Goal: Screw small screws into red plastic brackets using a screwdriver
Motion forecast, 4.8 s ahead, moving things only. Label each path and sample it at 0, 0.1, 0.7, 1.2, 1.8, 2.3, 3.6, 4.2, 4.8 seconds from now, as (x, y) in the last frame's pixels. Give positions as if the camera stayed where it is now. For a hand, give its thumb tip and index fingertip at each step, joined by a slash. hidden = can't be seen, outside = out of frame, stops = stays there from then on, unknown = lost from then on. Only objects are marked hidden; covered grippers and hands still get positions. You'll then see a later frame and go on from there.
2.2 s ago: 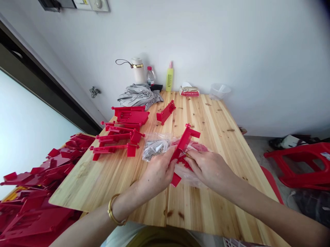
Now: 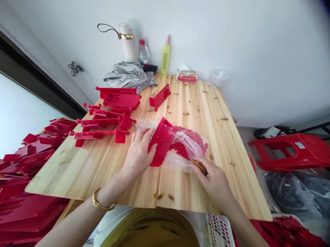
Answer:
red plastic bracket: (161, 141) (162, 141) (160, 143) (160, 143) (160, 143) (162, 146) (170, 147) (170, 148) (153, 119)
screwdriver with amber handle: (200, 166) (200, 166) (207, 169) (202, 172) (198, 169) (175, 157) (180, 154) (179, 154) (163, 168)
small metal screw: hidden hidden hidden (192, 160) (190, 159) (165, 148) hidden hidden hidden
left hand: (154, 144)/(156, 130) (157, 144)/(159, 132) (183, 153)/(186, 154) (194, 158)/(194, 156) (184, 161)/(186, 155) (159, 150)/(157, 143) (164, 152)/(169, 144) (166, 154)/(170, 148) (129, 135)/(139, 125)
right hand: (194, 165)/(192, 161) (194, 166)/(192, 161) (201, 167)/(198, 163) (195, 169)/(193, 163) (192, 167)/(191, 161) (173, 157)/(171, 153) (187, 157)/(179, 153) (187, 159)/(179, 157) (154, 171)/(154, 173)

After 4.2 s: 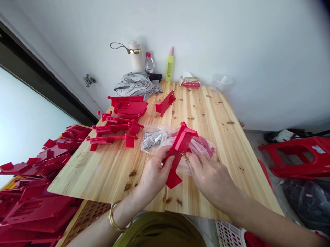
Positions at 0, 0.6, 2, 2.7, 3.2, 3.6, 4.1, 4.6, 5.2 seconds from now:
red plastic bracket: (178, 152) (162, 124) hidden hidden hidden hidden hidden hidden hidden
screwdriver with amber handle: (186, 157) (171, 171) (200, 174) (194, 173) (192, 167) (189, 166) (185, 166) (176, 160) (176, 162)
left hand: (174, 157)/(177, 152) (140, 139)/(149, 130) (188, 154)/(187, 154) (184, 157)/(185, 157) (163, 152)/(165, 151) (157, 147)/(160, 151) (158, 144)/(162, 147) (165, 145)/(163, 150) (167, 149)/(165, 152)
right hand: (194, 162)/(186, 160) (163, 173)/(163, 175) (195, 173)/(192, 167) (189, 172)/(187, 163) (188, 167)/(186, 160) (185, 166)/(183, 160) (181, 166)/(179, 158) (173, 160)/(170, 157) (172, 162)/(170, 158)

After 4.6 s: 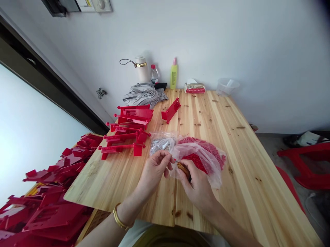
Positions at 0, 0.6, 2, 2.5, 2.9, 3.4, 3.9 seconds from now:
red plastic bracket: (171, 110) (171, 110) (173, 132) (172, 149) (174, 152) (180, 158) (176, 158)
screwdriver with amber handle: (184, 169) (184, 171) (210, 157) (195, 157) (196, 158) (195, 157) (191, 160)
small metal screw: (172, 158) (174, 161) (199, 147) (183, 147) (185, 149) hidden hidden
left hand: (172, 154)/(171, 159) (174, 157)/(173, 161) (176, 136)/(171, 141) (174, 154)/(169, 161) (177, 155)/(172, 163) (183, 160)/(180, 167) (170, 154)/(172, 147)
right hand: (180, 169)/(178, 166) (181, 171)/(177, 167) (204, 156)/(200, 151) (190, 157)/(186, 152) (192, 159)/(188, 154) (199, 160)/(191, 154) (185, 161)/(183, 166)

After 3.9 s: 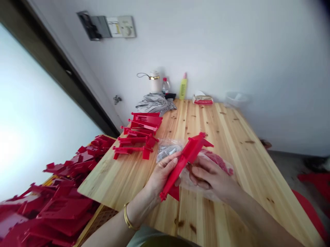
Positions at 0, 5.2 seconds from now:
left hand: (177, 159)/(179, 153) (94, 163)/(98, 158)

